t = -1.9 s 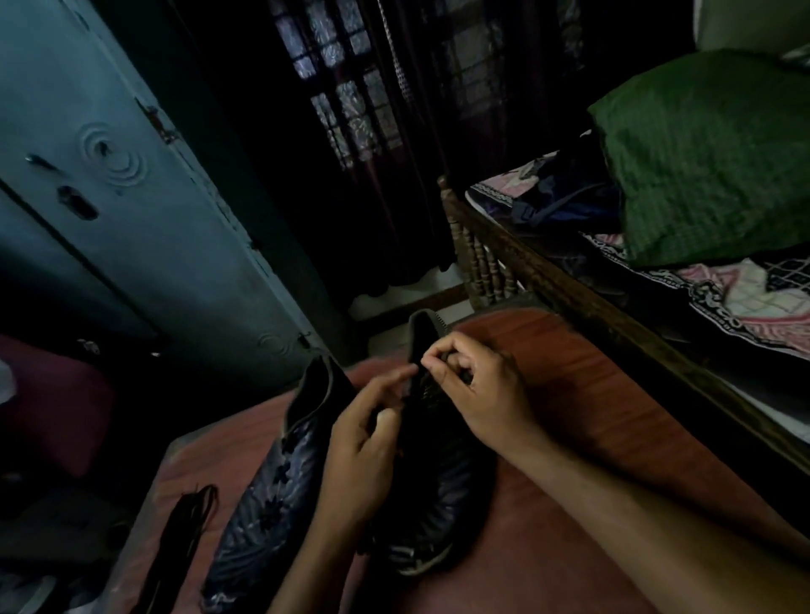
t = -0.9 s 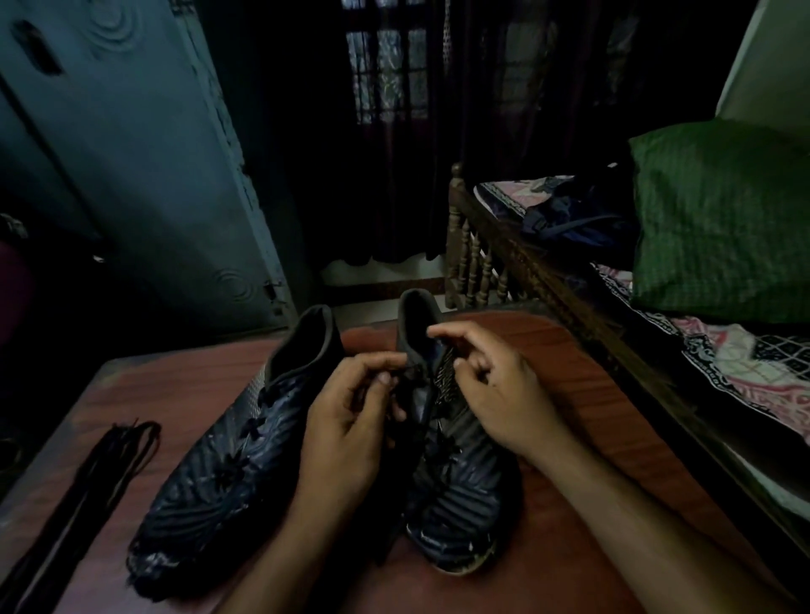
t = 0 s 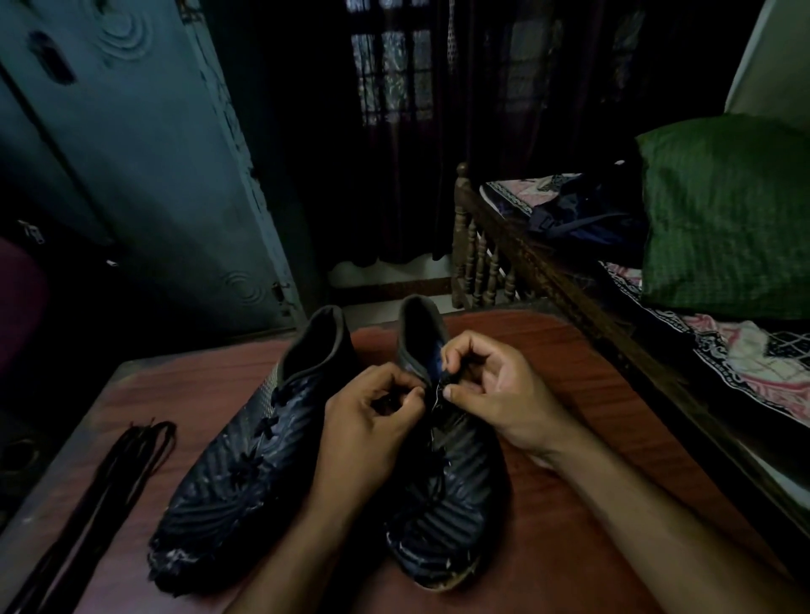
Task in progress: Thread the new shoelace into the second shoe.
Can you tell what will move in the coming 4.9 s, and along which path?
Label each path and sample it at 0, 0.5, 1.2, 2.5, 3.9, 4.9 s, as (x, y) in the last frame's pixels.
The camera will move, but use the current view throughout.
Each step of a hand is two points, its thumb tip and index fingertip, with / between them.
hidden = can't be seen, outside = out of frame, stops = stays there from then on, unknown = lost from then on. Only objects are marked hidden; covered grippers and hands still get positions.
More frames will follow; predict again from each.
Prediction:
dark blue football shoe: (445, 458) (445, 456) (447, 439) (450, 435) stops
black shoelace: (433, 399) (436, 404) (431, 402) (429, 387) (470, 354) (437, 377)
left hand: (422, 393)/(425, 402) (428, 392)/(430, 398) (424, 392)/(423, 381) (391, 374)/(407, 376) (396, 386)/(408, 384) (395, 385)/(404, 395)
right hand: (442, 390)/(451, 373) (442, 392)/(442, 369) (469, 367)/(476, 328) (452, 364)/(468, 370) (522, 304)/(516, 324) (461, 355)/(474, 350)

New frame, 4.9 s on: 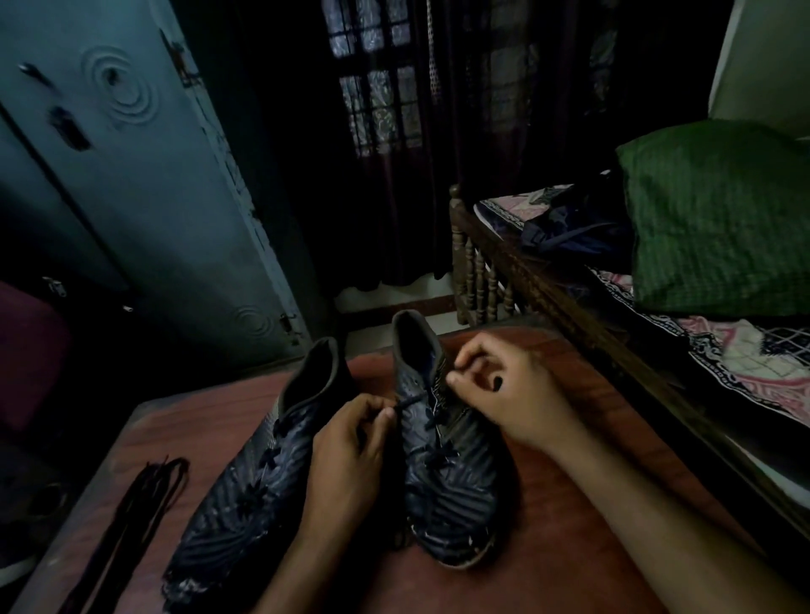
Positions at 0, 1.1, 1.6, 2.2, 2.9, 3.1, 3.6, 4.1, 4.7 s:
dark blue football shoe: (447, 449) (475, 513) (475, 513) (475, 513) (475, 513) (475, 513) (475, 513) (453, 524) (450, 485)
black shoelace: (428, 399) (466, 387) (427, 415) (463, 401) (429, 483) (424, 455) (417, 461) (386, 426) (402, 454)
left hand: (390, 409)/(398, 418) (468, 407)/(483, 417) (401, 320)/(424, 310) (425, 308)/(444, 297) (366, 348)/(394, 432) (422, 415)/(419, 361) (402, 397)/(424, 390) (379, 403)/(391, 394) (403, 400)/(394, 395)
right hand: (449, 376)/(461, 371) (474, 353)/(465, 380) (428, 400)/(424, 408) (466, 344)/(467, 366) (442, 362)/(445, 389) (442, 377)/(449, 398) (444, 403)/(454, 434) (406, 462)/(428, 476) (433, 404)/(433, 400)

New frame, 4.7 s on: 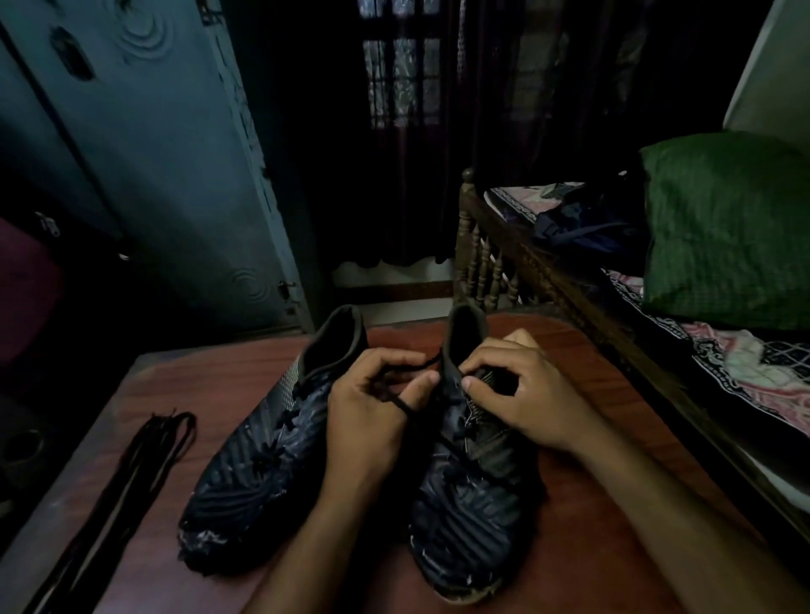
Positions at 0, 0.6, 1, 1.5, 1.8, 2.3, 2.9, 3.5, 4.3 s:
dark blue football shoe: (471, 458) (470, 448) (469, 449) (468, 451) (467, 454) (459, 454) (456, 451) (453, 453) (449, 452)
black shoelace: (428, 424) (428, 419) (417, 411) (423, 413) (428, 413) (426, 413) (423, 410) (417, 409) (415, 409)
left hand: (432, 373)/(424, 366) (434, 379)/(427, 374) (432, 384)/(428, 375) (436, 383)/(422, 346) (440, 385)/(422, 336) (443, 388)/(427, 328) (426, 385)/(426, 312) (431, 385)/(413, 314) (432, 386)/(413, 323)
right hand: (463, 378)/(459, 376) (458, 373)/(452, 368) (458, 374)/(454, 372) (456, 377)/(452, 373) (452, 383)/(446, 377) (451, 378)/(448, 374) (444, 381)/(440, 374) (445, 379)/(441, 374) (445, 379)/(445, 384)

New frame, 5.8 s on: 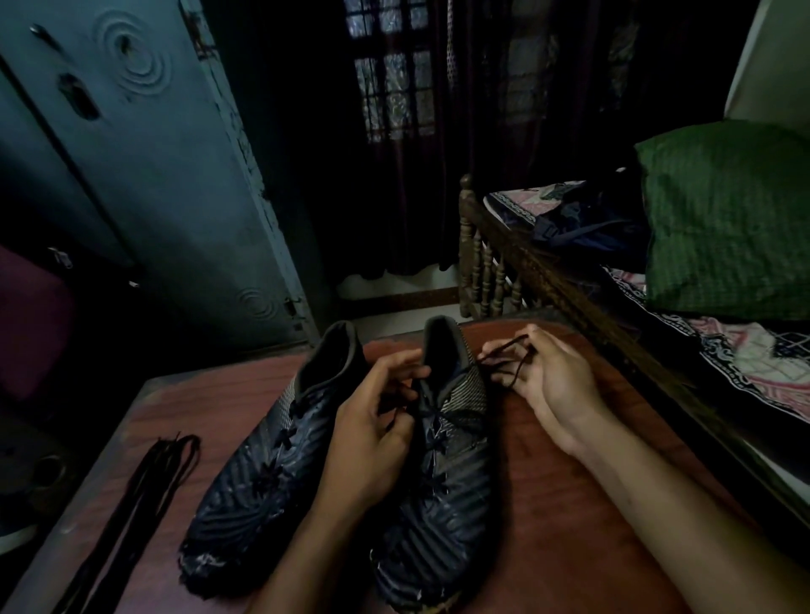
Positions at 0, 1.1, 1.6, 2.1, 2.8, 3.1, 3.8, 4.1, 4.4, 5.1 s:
dark blue football shoe: (443, 468) (444, 469) (449, 468) (443, 474) (459, 472) (460, 470) (460, 470) (460, 470) (460, 470) (449, 467)
black shoelace: (494, 354) (475, 348) (461, 375) (411, 436) (520, 411) (466, 355) (596, 328) (531, 293) (506, 342) (470, 406)
left hand: (396, 424)/(426, 359) (408, 422)/(441, 386) (420, 408)/(431, 378) (382, 474)/(375, 509) (494, 322)/(482, 316) (489, 246)/(484, 205) (585, 197)/(566, 227) (534, 296)/(515, 313) (537, 357)/(532, 372) (420, 393)/(429, 376)
right hand: (528, 327)/(506, 340) (498, 318)/(483, 341) (491, 350)/(488, 339) (439, 415)/(446, 408) (479, 360)/(488, 380) (460, 377)/(474, 389) (444, 428)/(442, 407) (499, 330)/(552, 278) (491, 338)/(479, 341) (466, 354)/(459, 354)

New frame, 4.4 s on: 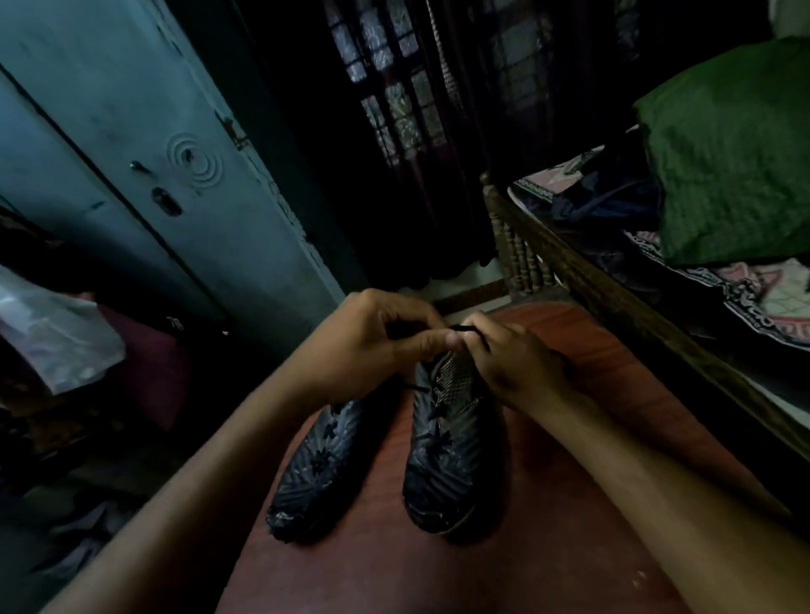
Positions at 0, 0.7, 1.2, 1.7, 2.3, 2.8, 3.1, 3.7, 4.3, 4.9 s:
dark blue football shoe: (447, 430) (444, 436) (454, 431) (454, 427) (464, 431) (457, 432) (456, 430) (459, 430) (457, 433) (459, 440)
black shoelace: (461, 330) (458, 385) (455, 387) (451, 391) (455, 389) (427, 405) (411, 390) (421, 401) (427, 394) (430, 391)
left hand: (453, 339)/(455, 351) (421, 382)/(427, 367) (421, 380)/(426, 371) (427, 379)/(432, 379) (436, 383)/(439, 383) (382, 365)/(395, 376) (346, 363)/(352, 372) (342, 359)/(349, 364) (414, 397)/(412, 371) (409, 379)/(416, 372)
right hand: (466, 328)/(461, 332) (449, 345)/(444, 345) (444, 376)/(437, 350) (444, 378)/(433, 354) (437, 388)/(436, 356) (435, 418)/(423, 360) (441, 393)/(428, 365) (447, 393)/(430, 365) (436, 388)/(429, 381) (437, 391)/(435, 387)

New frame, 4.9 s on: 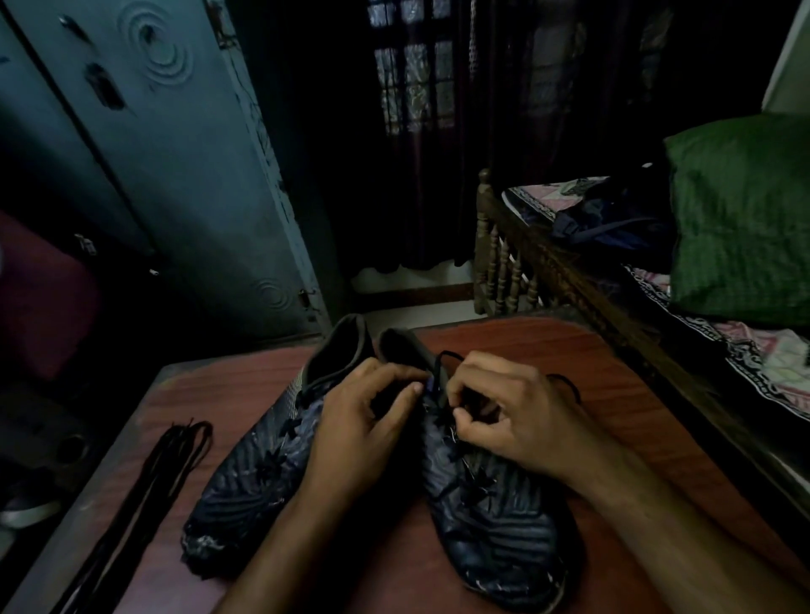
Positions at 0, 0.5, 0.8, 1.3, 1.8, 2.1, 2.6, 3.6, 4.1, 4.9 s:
dark blue football shoe: (481, 479) (484, 483) (483, 486) (488, 484) (474, 477) (471, 476) (474, 478) (501, 490) (497, 531) (513, 523)
black shoelace: (443, 405) (438, 409) (430, 412) (437, 407) (445, 415) (445, 419) (455, 408) (479, 385) (501, 405) (456, 270)
left hand: (415, 384)/(426, 377) (423, 403)/(430, 413) (422, 413)/(428, 414) (430, 404)/(435, 406) (418, 384)/(424, 386) (405, 378)/(423, 376) (415, 385)/(431, 382) (432, 383)/(422, 401) (442, 391)/(455, 371) (446, 402)/(444, 339)
right hand: (453, 407)/(453, 402) (450, 418)/(446, 415) (447, 416)/(429, 415) (447, 415)/(438, 413) (457, 387)/(436, 354) (459, 383)/(441, 366) (466, 376)/(449, 350) (493, 345)/(482, 341) (440, 344)/(428, 347) (447, 161)/(426, 158)

